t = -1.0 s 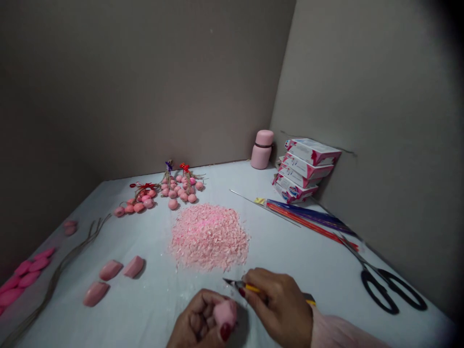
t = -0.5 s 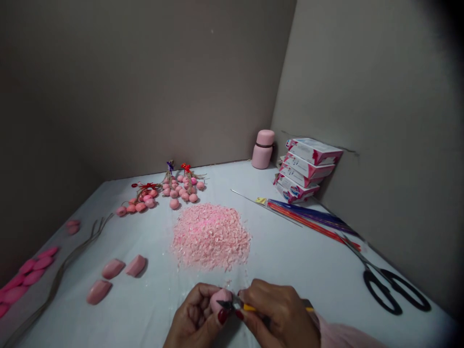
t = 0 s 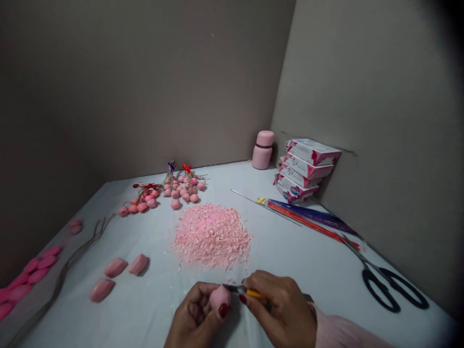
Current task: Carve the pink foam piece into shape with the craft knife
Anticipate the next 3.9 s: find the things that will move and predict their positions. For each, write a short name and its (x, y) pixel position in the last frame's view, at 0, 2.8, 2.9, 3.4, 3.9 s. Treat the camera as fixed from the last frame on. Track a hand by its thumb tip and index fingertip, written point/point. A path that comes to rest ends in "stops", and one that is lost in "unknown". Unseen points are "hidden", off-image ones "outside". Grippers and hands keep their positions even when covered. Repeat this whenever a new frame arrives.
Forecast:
yellow-handled craft knife: (254, 294) (255, 292) (253, 303) (256, 289) (250, 305)
left hand: (229, 299)/(226, 298) (227, 301)/(227, 297) (226, 299)/(226, 293) (225, 303)/(222, 291) (221, 293)/(226, 282)
right hand: (243, 292)/(250, 305) (244, 288)/(247, 303) (241, 306)/(244, 317) (245, 286)/(248, 299) (239, 306)/(244, 319)

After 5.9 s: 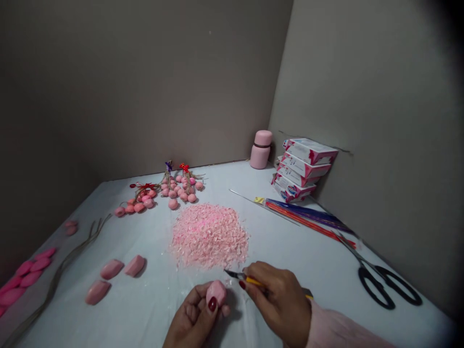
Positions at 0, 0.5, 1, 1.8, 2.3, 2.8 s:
yellow-handled craft knife: (255, 282) (256, 287) (251, 300) (248, 305) (248, 301) (254, 287)
right hand: (244, 283)/(248, 299) (243, 288)/(248, 303) (240, 304)/(246, 314) (236, 307)/(240, 318) (240, 301)/(245, 314) (243, 284)/(248, 299)

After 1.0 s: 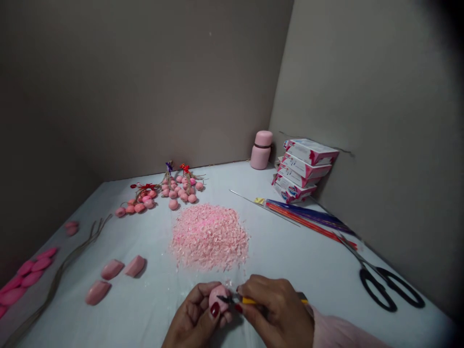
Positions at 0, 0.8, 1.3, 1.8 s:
yellow-handled craft knife: (250, 302) (248, 306) (248, 302) (254, 289)
right hand: (240, 306)/(245, 316) (236, 309)/(240, 320) (239, 303)/(245, 316) (243, 286)/(248, 301)

